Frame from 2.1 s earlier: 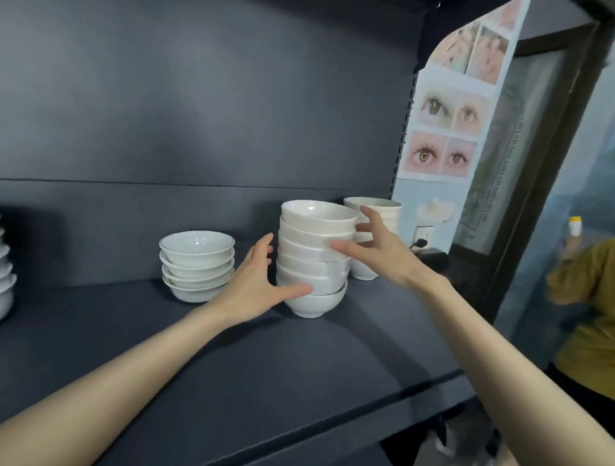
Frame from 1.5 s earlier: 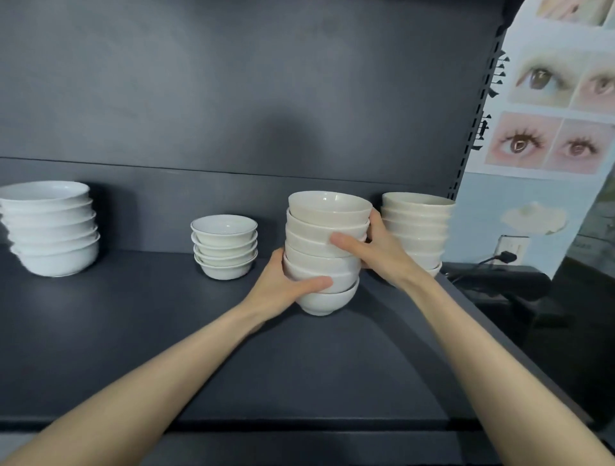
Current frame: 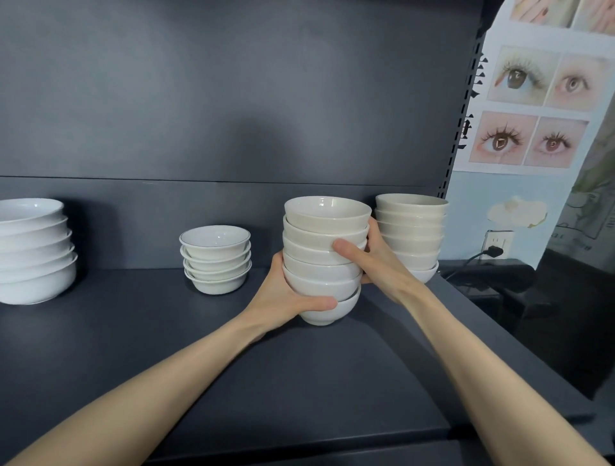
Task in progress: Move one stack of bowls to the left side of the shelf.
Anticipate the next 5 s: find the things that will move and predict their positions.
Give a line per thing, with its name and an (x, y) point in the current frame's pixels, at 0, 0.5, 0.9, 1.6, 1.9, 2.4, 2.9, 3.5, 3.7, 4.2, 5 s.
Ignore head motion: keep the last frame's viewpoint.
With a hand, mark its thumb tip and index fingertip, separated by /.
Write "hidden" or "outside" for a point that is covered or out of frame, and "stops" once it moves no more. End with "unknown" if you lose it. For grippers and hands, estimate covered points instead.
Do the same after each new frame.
tall stack of white bowls: (324, 258) (299, 265) (140, 315) hidden hidden hidden outside outside outside outside outside
left hand: (334, 307)/(303, 252) (318, 323)/(290, 256) (162, 423)/(127, 313) unknown
right hand: (332, 242)/(344, 212) (320, 247)/(322, 208) (106, 316)/(157, 221) unknown

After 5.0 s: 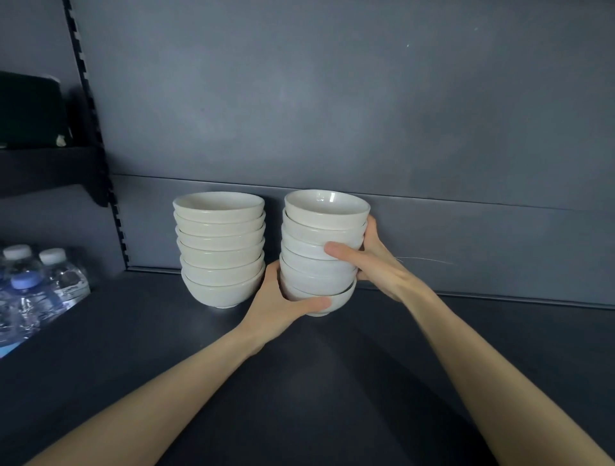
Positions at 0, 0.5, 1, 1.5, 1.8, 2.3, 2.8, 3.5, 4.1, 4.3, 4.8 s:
left hand: (326, 304)/(299, 259) (325, 303)/(298, 258) (325, 301)/(300, 276) (474, 309)/(459, 283) outside unknown
right hand: (324, 245)/(349, 207) (326, 239)/(349, 210) (328, 244)/(355, 207) (534, 297)/(528, 274) outside unknown

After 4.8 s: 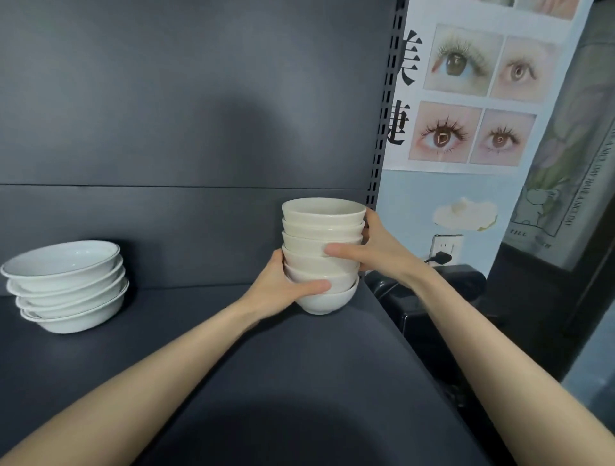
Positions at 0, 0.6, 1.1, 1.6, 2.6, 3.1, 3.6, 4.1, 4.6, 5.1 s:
left hand: (324, 289)/(308, 258) (333, 294)/(303, 247) (335, 301)/(324, 249) (336, 296)/(332, 248) unknown
right hand: (326, 251)/(347, 210) (330, 262)/(344, 214) (339, 234)/(343, 213) (336, 236)/(338, 217) unknown

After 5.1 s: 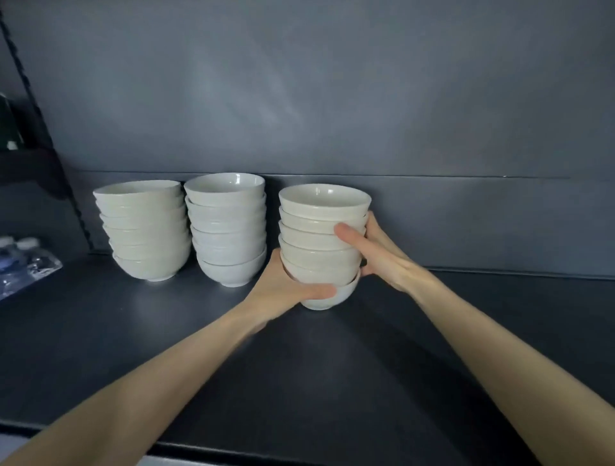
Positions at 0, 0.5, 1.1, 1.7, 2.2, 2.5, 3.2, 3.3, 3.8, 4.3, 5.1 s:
tall stack of cream bowls: (322, 246) (312, 237) (313, 235) stops
left hand: (335, 290)/(332, 243) (321, 279)/(312, 233) (317, 276)/(292, 236) (320, 279)/(293, 232) (321, 277)/(292, 230) (322, 277)/(292, 229) (292, 280)/(279, 287) (302, 284)/(287, 286) (536, 267)/(521, 222) outside outside
right hand: (334, 225)/(343, 209) (315, 218)/(331, 202) (315, 228)/(332, 205) (320, 226)/(333, 203) (320, 225)/(332, 201) (319, 225)/(332, 200) (339, 236)/(352, 217) (356, 246)/(364, 231) outside outside outside

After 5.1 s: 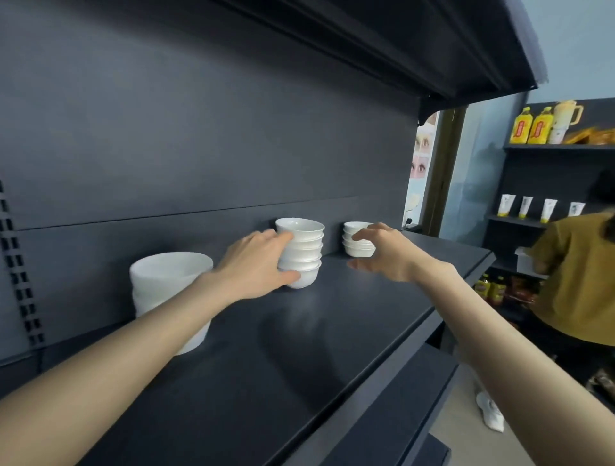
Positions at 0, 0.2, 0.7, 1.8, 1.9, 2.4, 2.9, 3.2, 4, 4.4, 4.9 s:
stack of small flared white bowls: (301, 252) (301, 252) (301, 252) (308, 252) (310, 259) (200, 375) hidden hidden hidden hidden hidden
left hand: (302, 266)/(292, 235) (317, 250)/(299, 214) (315, 263)/(266, 240) (336, 266)/(309, 242) (338, 274)/(311, 246) (277, 398)/(246, 357) unknown
right hand: (346, 263)/(351, 237) (345, 244)/(347, 221) (322, 235)/(319, 210) (329, 231)/(306, 220) (334, 236)/(307, 224) (232, 326)/(185, 297) unknown

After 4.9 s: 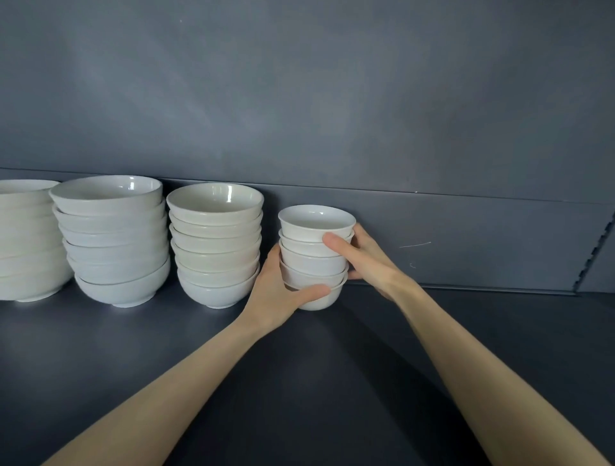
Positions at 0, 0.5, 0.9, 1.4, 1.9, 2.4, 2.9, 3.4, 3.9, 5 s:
left hand: (328, 288)/(297, 237) (326, 267)/(299, 234) (323, 261)/(295, 226) (324, 263)/(296, 224) (330, 279)/(292, 227) (308, 291)/(277, 254) (434, 312)/(411, 272) outside outside outside
right hand: (323, 233)/(327, 217) (327, 236)/(334, 211) (330, 231)/(338, 208) (331, 229)/(340, 208) (330, 230)/(342, 208) (344, 241)/(356, 204) (484, 283)/(485, 256) outside outside outside

